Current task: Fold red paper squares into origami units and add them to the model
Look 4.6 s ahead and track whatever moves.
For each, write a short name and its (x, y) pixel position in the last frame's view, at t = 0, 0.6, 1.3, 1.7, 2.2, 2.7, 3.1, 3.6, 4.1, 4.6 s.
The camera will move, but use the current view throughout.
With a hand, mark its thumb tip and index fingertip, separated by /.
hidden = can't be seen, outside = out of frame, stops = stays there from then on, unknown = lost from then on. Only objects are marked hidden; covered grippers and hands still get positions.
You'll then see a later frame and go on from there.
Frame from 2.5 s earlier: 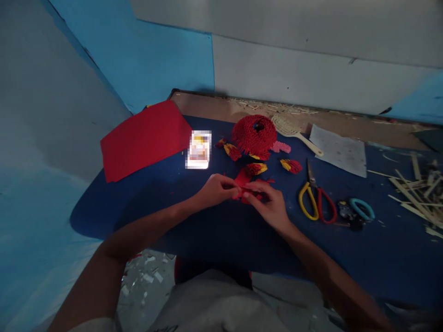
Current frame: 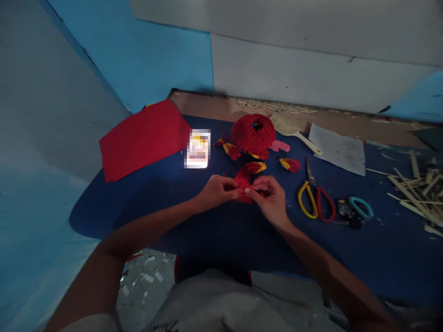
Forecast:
left hand: (243, 192)/(240, 195) (242, 193)/(239, 196) (187, 148)/(194, 150) (191, 146)/(196, 144) (194, 155)/(196, 156) (194, 148)/(198, 150) (192, 152)/(196, 152) (230, 152)/(233, 147) (250, 183)/(251, 179) (249, 180)/(248, 178)
right hand: (245, 190)/(254, 184) (244, 190)/(244, 194) (254, 186)/(252, 188) (253, 188)/(251, 189) (254, 186)/(251, 188) (260, 180)/(258, 181) (260, 181)/(258, 182) (262, 170)/(259, 166) (259, 186)/(255, 186) (250, 186)/(254, 175)

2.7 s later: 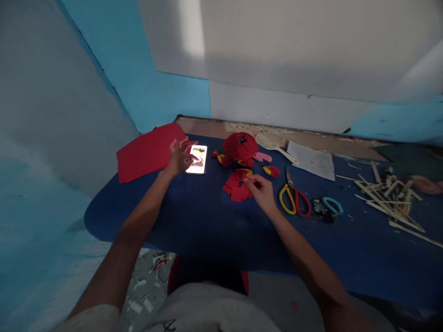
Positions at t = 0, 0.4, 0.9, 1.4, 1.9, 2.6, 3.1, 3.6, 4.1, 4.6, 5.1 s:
left hand: (194, 158)/(197, 160) (193, 161)/(196, 162) (221, 158)/(224, 155) (236, 181)/(238, 179) (237, 180)/(237, 179) (235, 183)/(236, 185) (235, 185)/(236, 186) (234, 184)/(234, 190) (234, 181)/(237, 186) (236, 183)/(237, 187) (237, 181)/(239, 182)
right hand: (245, 179)/(244, 182) (244, 180)/(244, 182) (245, 171)/(245, 170) (243, 182)/(240, 183) (237, 184)/(241, 176) (241, 182)/(240, 180) (241, 182)/(238, 183) (238, 185)/(236, 181) (241, 187)/(234, 182) (241, 184)/(239, 180) (242, 180)/(242, 180)

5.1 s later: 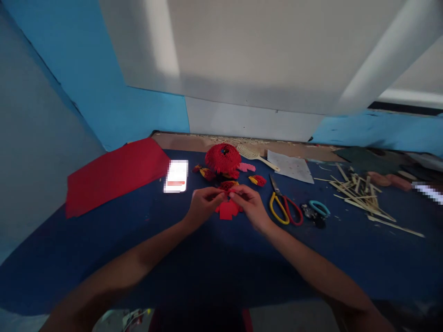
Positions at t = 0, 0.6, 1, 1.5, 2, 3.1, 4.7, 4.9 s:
round red modular origami model: (223, 159) (223, 159) (223, 159) (223, 159) (223, 159) (223, 159) (232, 163) (232, 179)
right hand: (230, 194)/(229, 193) (229, 201)/(229, 200) (230, 201)/(229, 201) (227, 200)/(227, 198) (227, 198)/(219, 193) (228, 199)/(227, 195) (247, 169)/(237, 172) (245, 187)/(238, 187)

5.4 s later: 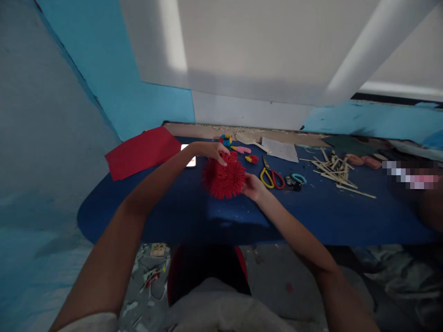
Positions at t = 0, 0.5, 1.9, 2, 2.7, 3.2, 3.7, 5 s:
round red modular origami model: (224, 175) (222, 176) (209, 169) (209, 169) (206, 168) stops
right hand: (240, 170)/(237, 169) (245, 176)/(246, 179) (224, 161)/(222, 159) (224, 163)/(222, 161) (219, 158)/(219, 157) (219, 157)/(219, 156) (218, 158)/(219, 157) (215, 161)/(215, 160)

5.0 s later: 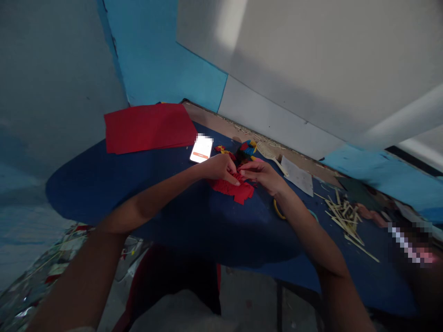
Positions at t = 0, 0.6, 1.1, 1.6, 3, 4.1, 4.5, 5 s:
small red folded paper piece: hidden hidden hidden hidden (260, 156) (241, 169) stops
left hand: (240, 185)/(226, 181) (242, 187)/(230, 183) (240, 185)/(227, 182) (241, 185)/(227, 182) (240, 183)/(227, 179) (239, 178)/(222, 174) stops
right hand: (240, 174)/(239, 171) (241, 174)/(241, 173) (240, 174)/(241, 173) (241, 178)/(240, 175) (260, 156)/(258, 156) (242, 168)/(240, 167) stops

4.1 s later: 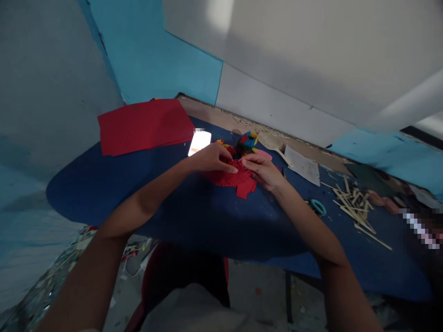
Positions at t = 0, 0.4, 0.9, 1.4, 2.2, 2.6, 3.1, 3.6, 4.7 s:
small red folded paper piece: (241, 162) (240, 161) (238, 163) (235, 167) (235, 170) (234, 172) hidden hidden hidden
small red folded paper piece: hidden hidden hidden hidden hidden hidden (258, 179) (254, 161) (237, 160)
left hand: (239, 172)/(221, 169) (239, 171)/(222, 169) (238, 173)/(221, 169) (234, 179)/(221, 173) (235, 179)/(221, 174) (234, 182)/(220, 175) (232, 175)/(218, 170) stops
right hand: (241, 162)/(240, 161) (241, 161)/(240, 161) (239, 162)/(238, 163) (235, 168)/(235, 167) (235, 171)/(237, 174) (238, 172)/(237, 173) (258, 182)/(257, 179) (255, 163)/(250, 160) (237, 158)/(238, 157)

